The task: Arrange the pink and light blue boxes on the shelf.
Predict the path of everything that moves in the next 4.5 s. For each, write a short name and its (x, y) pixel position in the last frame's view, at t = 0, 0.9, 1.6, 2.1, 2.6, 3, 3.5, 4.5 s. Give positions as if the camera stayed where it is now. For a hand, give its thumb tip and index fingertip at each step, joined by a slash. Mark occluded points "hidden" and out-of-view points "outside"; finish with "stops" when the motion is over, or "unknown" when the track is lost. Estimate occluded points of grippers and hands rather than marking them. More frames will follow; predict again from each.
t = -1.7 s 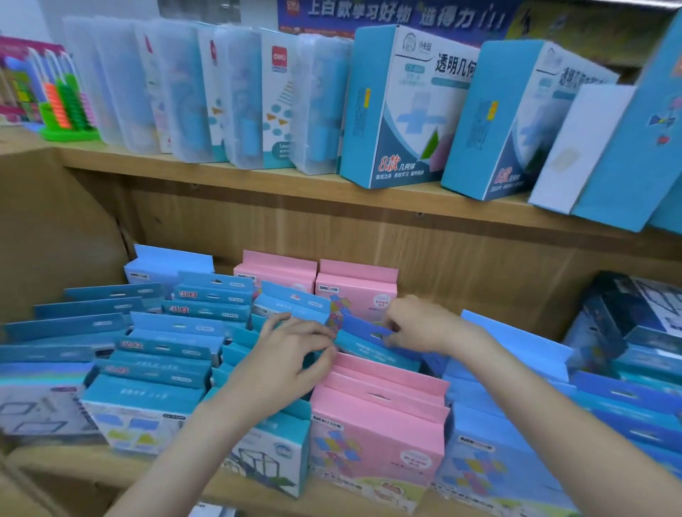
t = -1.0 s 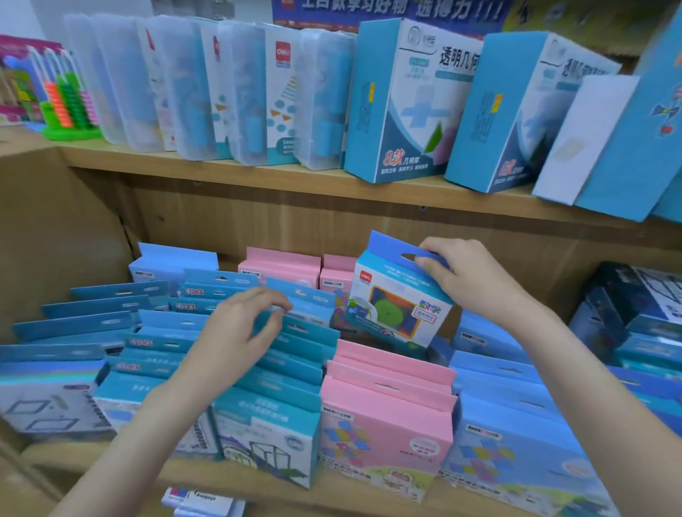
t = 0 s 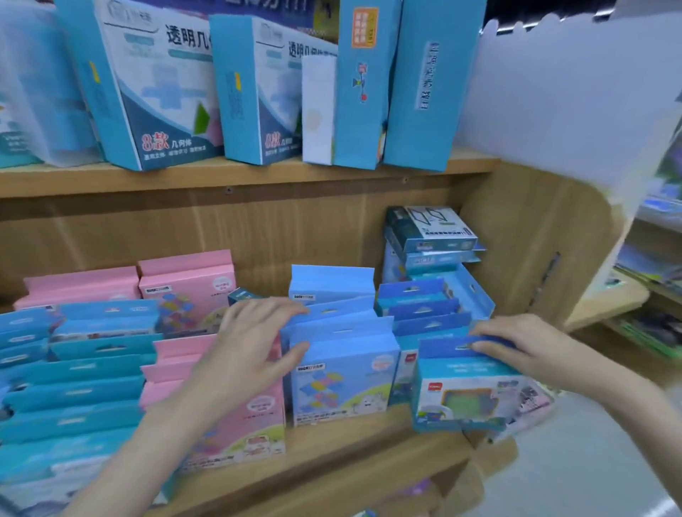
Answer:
teal Deli box with green circle and dark blue tab: (465, 389) (423, 361) (433, 362) stops
dark teal box with parallelogram drawings: (243, 297) (243, 297) (244, 313) (187, 269) (129, 301) (101, 318) outside outside
left hand: (308, 342)/(309, 316) (308, 345)/(303, 324) (144, 373)/(153, 361) (141, 315)/(120, 271) outside (25, 451)/outside outside outside
right hand: (472, 336)/(471, 349) (436, 323)/(429, 309) (243, 321)/(231, 289) (195, 251)/(167, 213) (162, 262)/(148, 225) (103, 281)/(79, 260) outside outside

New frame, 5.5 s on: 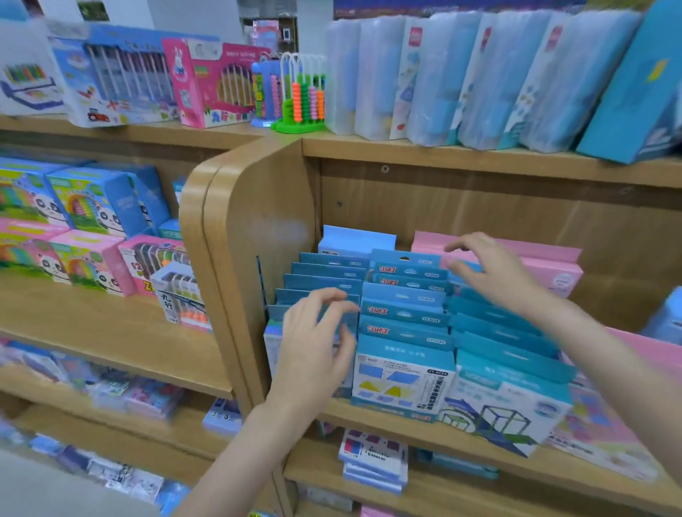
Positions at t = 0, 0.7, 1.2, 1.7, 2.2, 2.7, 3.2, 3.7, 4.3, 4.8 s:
light blue box with colored squares: (356, 243) (354, 212) outside outside outside outside stops
pink box with colored squares: (549, 269) (549, 269) (549, 269) (549, 269) (549, 269) (549, 269) (540, 281) (566, 277) (601, 311) (601, 311)
pink box with colored squares: (437, 246) (437, 246) (437, 246) (437, 246) (437, 246) (437, 246) (437, 246) (437, 246) (437, 246) (510, 247)
left hand: (349, 322)/(354, 305) (366, 289)/(350, 264) (434, 304)/(424, 278) (676, 412)/(650, 344) (676, 419)/(646, 361) (629, 352)/(595, 318) (523, 297)/(494, 275) (535, 287)/(496, 285) (531, 280)/(487, 284) (523, 279)/(482, 290)
right hand: (444, 261)/(443, 252) (399, 190)/(386, 178) outside outside outside outside (560, 252)/(549, 240) (592, 243)/(575, 246) (525, 243)/(512, 232) (556, 217)/(540, 217)

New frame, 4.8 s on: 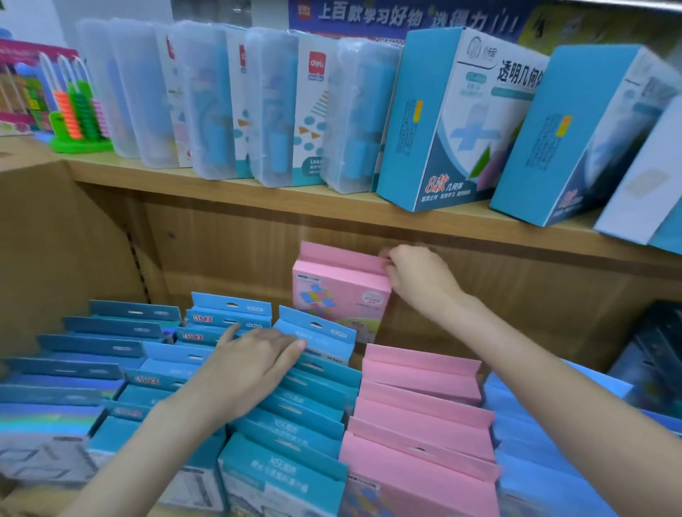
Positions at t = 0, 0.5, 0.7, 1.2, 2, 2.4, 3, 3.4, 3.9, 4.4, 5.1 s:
pink box with colored squares: (341, 292) (420, 326) stops
blue box with colorful shapes: (315, 335) (315, 335) (315, 335) (361, 281) (330, 296) (324, 325) (299, 337) stops
teal box with cube drawings: (282, 480) (282, 480) (282, 480) (282, 480) (282, 480) (282, 480) (288, 497) outside (274, 505) (285, 506) (268, 497)
teal box with cube drawings: (298, 414) (298, 414) (298, 414) (298, 414) (298, 414) (298, 414) (298, 414) (298, 414) (271, 455) (281, 452) (277, 412)
left hand: (302, 345)/(306, 343) (270, 340)/(280, 317) (270, 374)/(293, 346) (269, 372)/(288, 367) (135, 391)/(176, 369) (108, 434)/(147, 402) (153, 443)/(178, 392) (162, 478)/(190, 420) (151, 478)/(179, 418) (153, 465)/(180, 407) (138, 482)/(144, 366)
right hand: (390, 259)/(379, 258) (458, 312)/(457, 316) (346, 316)/(349, 300) (397, 249)/(387, 245) (369, 260)/(359, 253) (348, 316)/(336, 315) outside/(334, 464) outside outside/(293, 504) outside/(313, 464) (254, 462)/(284, 392)

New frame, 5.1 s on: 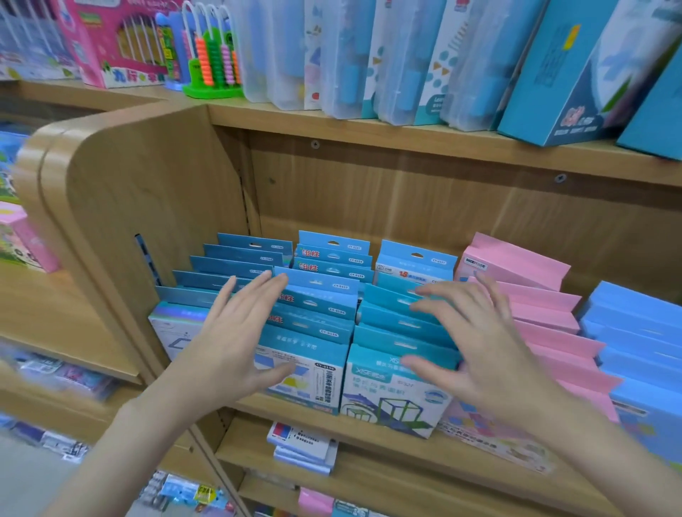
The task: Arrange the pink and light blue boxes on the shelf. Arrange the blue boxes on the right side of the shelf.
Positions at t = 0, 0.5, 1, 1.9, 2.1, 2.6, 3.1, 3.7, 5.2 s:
blue box with colorful shapes: (318, 286) (313, 292) (314, 264) (295, 290) (295, 290) (310, 311) (305, 337) (318, 285) (318, 285)
teal box with blue and yellow shapes: (300, 368) (300, 371) (298, 371) (289, 398) (290, 387) (292, 392) (291, 400) (299, 365) hidden
teal box with blue and yellow shapes: (314, 306) (307, 334) (309, 329) (300, 334) (292, 354) (300, 360) (295, 367) (320, 311) hidden
left hand: (302, 365)/(289, 282) (297, 380)/(288, 318) (294, 376)/(285, 306) (275, 407)/(264, 368) (284, 398)/(265, 359) (285, 406)/(281, 342) (286, 407)/(277, 350) (278, 384)/(285, 300) outside
right hand: (402, 353)/(412, 307) (334, 262)/(342, 266) (340, 222)/(341, 233) (325, 325)/(324, 319) (314, 348)/(318, 355) (339, 288)/(330, 276) (334, 297)/(329, 290) (454, 294)/(441, 290) outside

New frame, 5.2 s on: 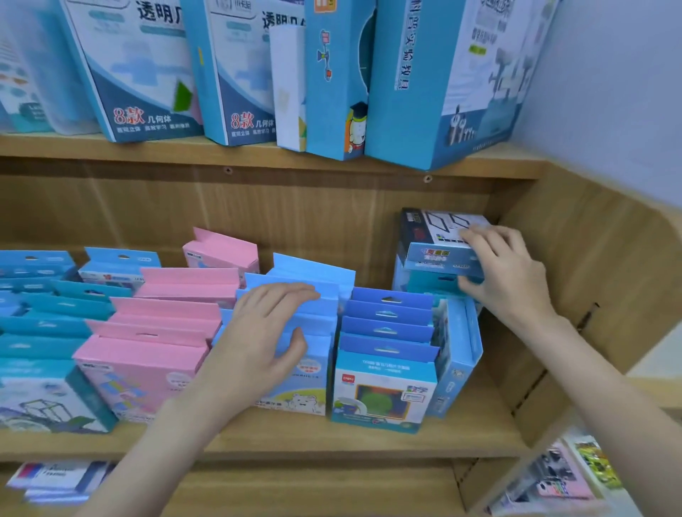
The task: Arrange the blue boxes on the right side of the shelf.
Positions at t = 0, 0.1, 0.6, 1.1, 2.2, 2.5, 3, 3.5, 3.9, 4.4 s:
dark teal box with parallelogram drawings: (442, 239) (446, 237) (404, 300) (405, 299) (456, 287) (451, 289) (233, 382) outside outside outside
left hand: (301, 326)/(317, 295) (304, 313)/(317, 285) (335, 277)/(360, 272) (366, 357)/(351, 316) (363, 368)/(352, 329) (360, 371)/(349, 322) (189, 362)/(198, 318) outside outside outside
right hand: (462, 283)/(465, 236) (466, 281)/(471, 233) (434, 323)/(431, 281) (433, 314)/(429, 282) (481, 269)/(490, 265) (485, 262)/(505, 231) (302, 321)/(301, 256) outside outside outside

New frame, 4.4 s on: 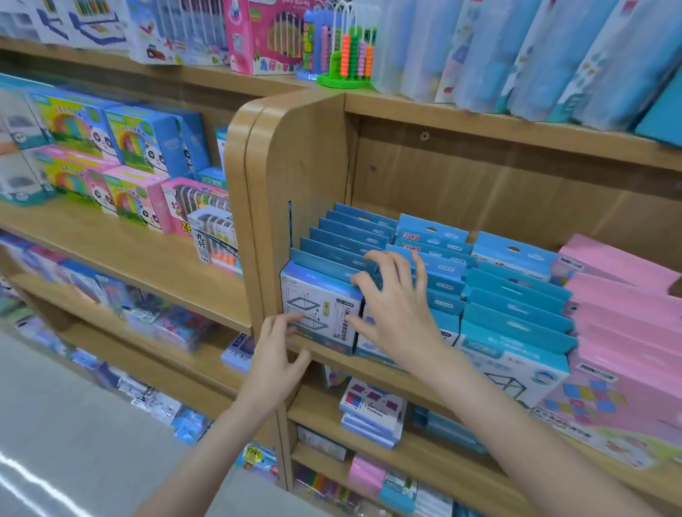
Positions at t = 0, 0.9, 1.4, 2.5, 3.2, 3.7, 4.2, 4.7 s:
dark teal box with parallelogram drawings: (321, 306) (473, 367) hidden hidden hidden hidden hidden hidden
left hand: (307, 342)/(305, 312) outside outside outside outside outside outside outside
right hand: (354, 320)/(364, 290) outside outside outside outside outside outside outside

